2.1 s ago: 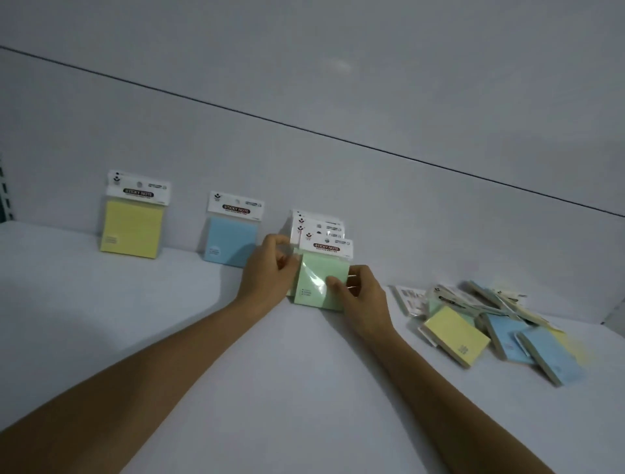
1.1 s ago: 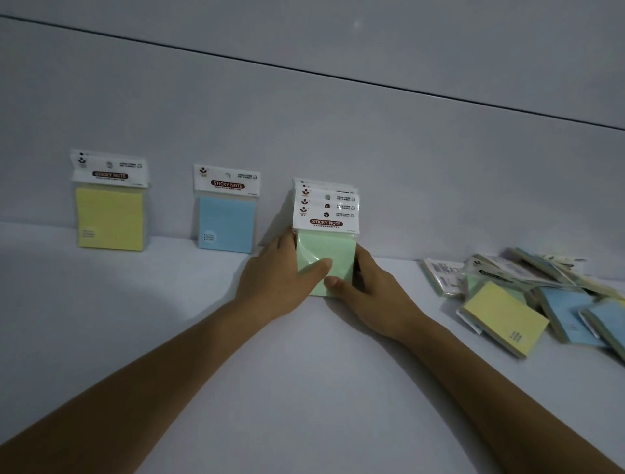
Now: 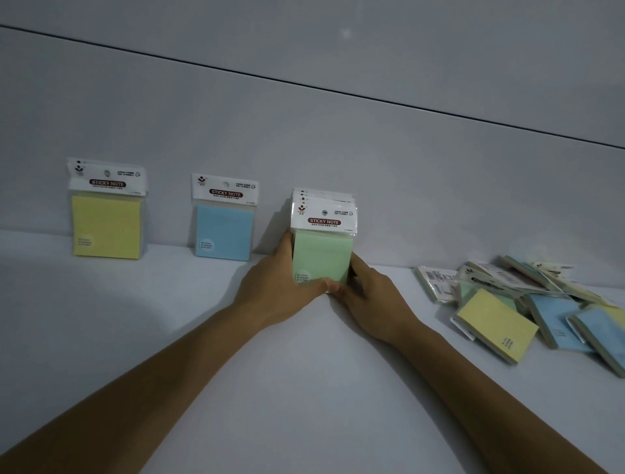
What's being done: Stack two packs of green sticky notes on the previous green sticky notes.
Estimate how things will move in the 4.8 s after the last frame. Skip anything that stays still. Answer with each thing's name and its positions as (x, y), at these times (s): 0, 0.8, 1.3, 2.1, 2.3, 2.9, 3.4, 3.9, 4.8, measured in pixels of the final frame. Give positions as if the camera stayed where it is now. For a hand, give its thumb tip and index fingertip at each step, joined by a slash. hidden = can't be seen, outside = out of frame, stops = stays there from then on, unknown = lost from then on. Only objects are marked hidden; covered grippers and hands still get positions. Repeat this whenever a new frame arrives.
green sticky note packs: (322, 245) (319, 249) (345, 297) (316, 253) (318, 251) (320, 251) (318, 247) (318, 249) (326, 242)
left hand: (334, 281)/(306, 230) (330, 285)/(298, 234) (352, 299)/(315, 260) (311, 282)/(281, 242) (306, 281)/(289, 247) (316, 284)/(290, 242) (315, 296)/(289, 251) (317, 301)/(309, 249) (367, 310)/(362, 294)
right hand: (323, 275)/(327, 247) (368, 302)/(388, 265) (403, 315)/(402, 288) (338, 274)/(351, 258) (331, 269)/(352, 241) (326, 276)/(351, 229) (340, 285)/(366, 243) (337, 261)/(355, 234) (427, 318)/(423, 299)

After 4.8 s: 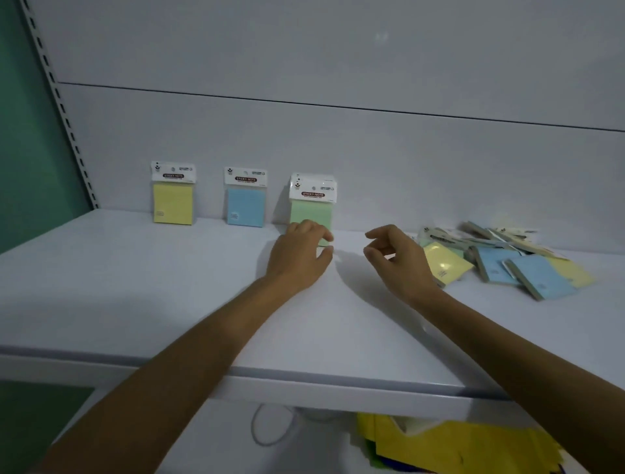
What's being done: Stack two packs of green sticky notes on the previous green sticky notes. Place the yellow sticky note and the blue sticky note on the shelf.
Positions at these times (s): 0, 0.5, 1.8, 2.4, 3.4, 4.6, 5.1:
yellow sticky note pack: (445, 263) (451, 260) (458, 282) (500, 295) (463, 285) (149, 236) (169, 199)
blue sticky note pack: (539, 277) (488, 263) (513, 259) (476, 288) (473, 283) (233, 229) (256, 205)
left hand: (330, 245)/(330, 237) (472, 287)/(453, 258) (469, 286)/(432, 243) (514, 279)/(511, 262) (489, 284)/(467, 279) (125, 242)/(141, 245) (153, 208)/(162, 210)
right hand: (368, 247)/(367, 236) (503, 266)/(506, 247) (548, 267)/(570, 231) (527, 276)/(501, 248) (480, 278)/(502, 267) (210, 226)/(231, 211) (242, 206)/(264, 187)

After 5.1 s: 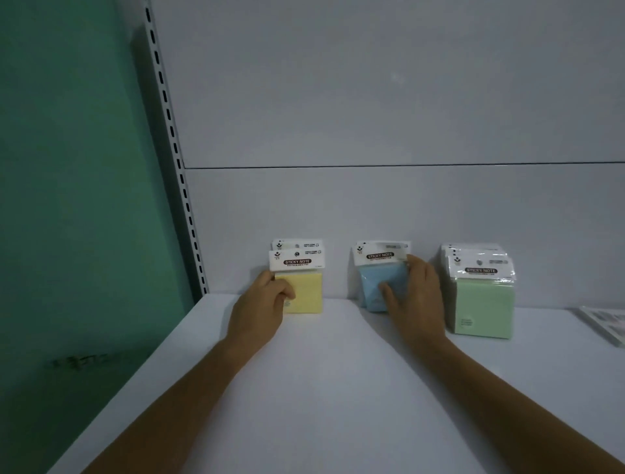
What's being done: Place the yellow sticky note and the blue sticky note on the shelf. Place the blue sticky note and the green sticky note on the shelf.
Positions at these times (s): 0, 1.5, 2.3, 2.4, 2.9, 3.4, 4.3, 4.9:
left hand: (280, 296)/(291, 299) (291, 287)/(278, 280) (278, 280)/(262, 268) (273, 280)/(257, 262) (560, 436)/(561, 399) unknown
right hand: (384, 288)/(406, 261) (349, 294)/(394, 286) (347, 295)/(397, 292) (360, 313)/(399, 300) outside unknown

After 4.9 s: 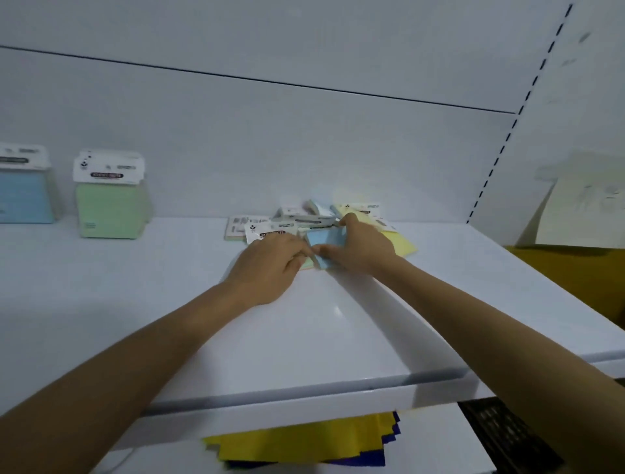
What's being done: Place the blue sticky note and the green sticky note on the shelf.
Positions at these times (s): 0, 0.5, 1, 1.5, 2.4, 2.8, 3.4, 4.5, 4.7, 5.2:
green sticky note pack: (278, 239) (267, 250) (207, 245) (223, 247) outside outside outside (165, 192) (108, 201) (111, 206)
blue sticky note pack: (327, 243) (339, 247) (346, 238) (327, 254) outside hidden outside (13, 204) outside outside
left hand: (301, 255)/(309, 252) (281, 254)/(250, 261) (224, 255)/(208, 244) (238, 258)/(220, 251) outside unknown
right hand: (315, 246)/(343, 227) (331, 243)/(344, 212) (340, 237)/(353, 179) (334, 259)/(323, 237) outside outside outside (154, 201)/(171, 191) (100, 209)/(114, 200) (113, 211)/(135, 192)

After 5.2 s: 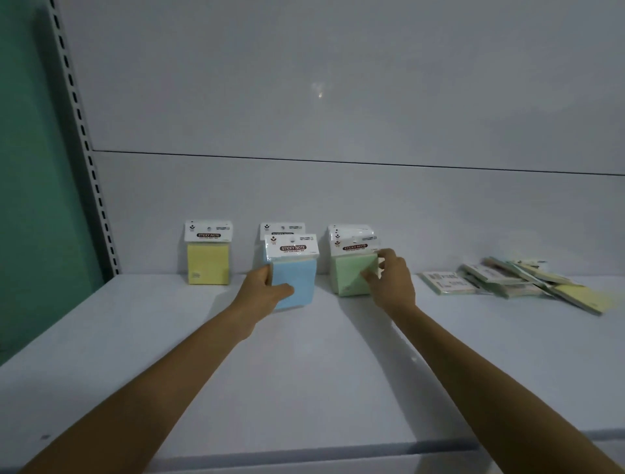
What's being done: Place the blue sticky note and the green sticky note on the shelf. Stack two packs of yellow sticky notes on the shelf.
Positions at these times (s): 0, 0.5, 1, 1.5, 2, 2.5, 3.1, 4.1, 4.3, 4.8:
blue sticky note pack: (292, 274) (291, 265) (284, 258) stops
yellow sticky note pack: (586, 297) (586, 297) (586, 297) (586, 297) (586, 297) (586, 297) (586, 297) (585, 293) (573, 293) (595, 282)
left hand: (291, 289)/(291, 272) (290, 276)/(275, 265) (282, 269)/(265, 268) (281, 266)/(265, 272) (278, 271)/(255, 265) (430, 312)/(389, 285) outside (563, 278)/(534, 275) (564, 280)/(535, 278) (562, 287)/(540, 276)
right hand: (367, 273)/(376, 257) (354, 280)/(369, 267) (353, 279)/(369, 268) (351, 278)/(369, 268) (352, 260)/(381, 255) (466, 295)/(465, 288) outside (582, 295)/(588, 277) (570, 297)/(568, 280) (600, 268)/(587, 267)

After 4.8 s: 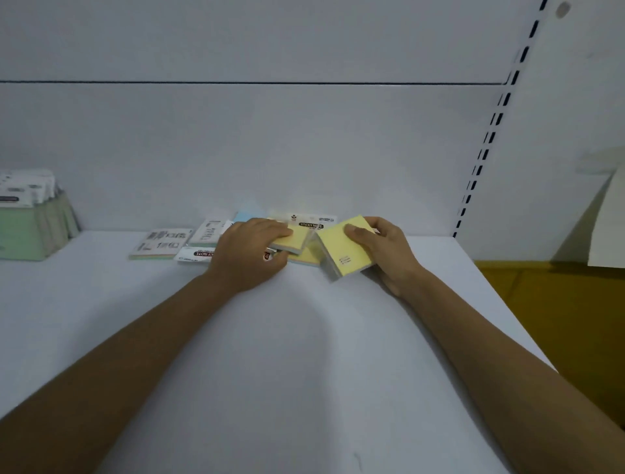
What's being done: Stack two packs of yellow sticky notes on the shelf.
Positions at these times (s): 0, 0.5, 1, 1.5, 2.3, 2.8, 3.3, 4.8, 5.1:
yellow sticky note pack: (347, 246) (356, 225) (105, 287) outside hidden outside outside outside outside
yellow sticky note pack: (290, 237) (246, 234) (24, 281) outside hidden hidden outside outside outside
left hand: (286, 253)/(288, 236) (233, 235)/(234, 247) outside/(44, 271) outside unknown
right hand: (346, 229)/(348, 225) (360, 219)/(369, 212) (90, 277)/(84, 272) outside unknown

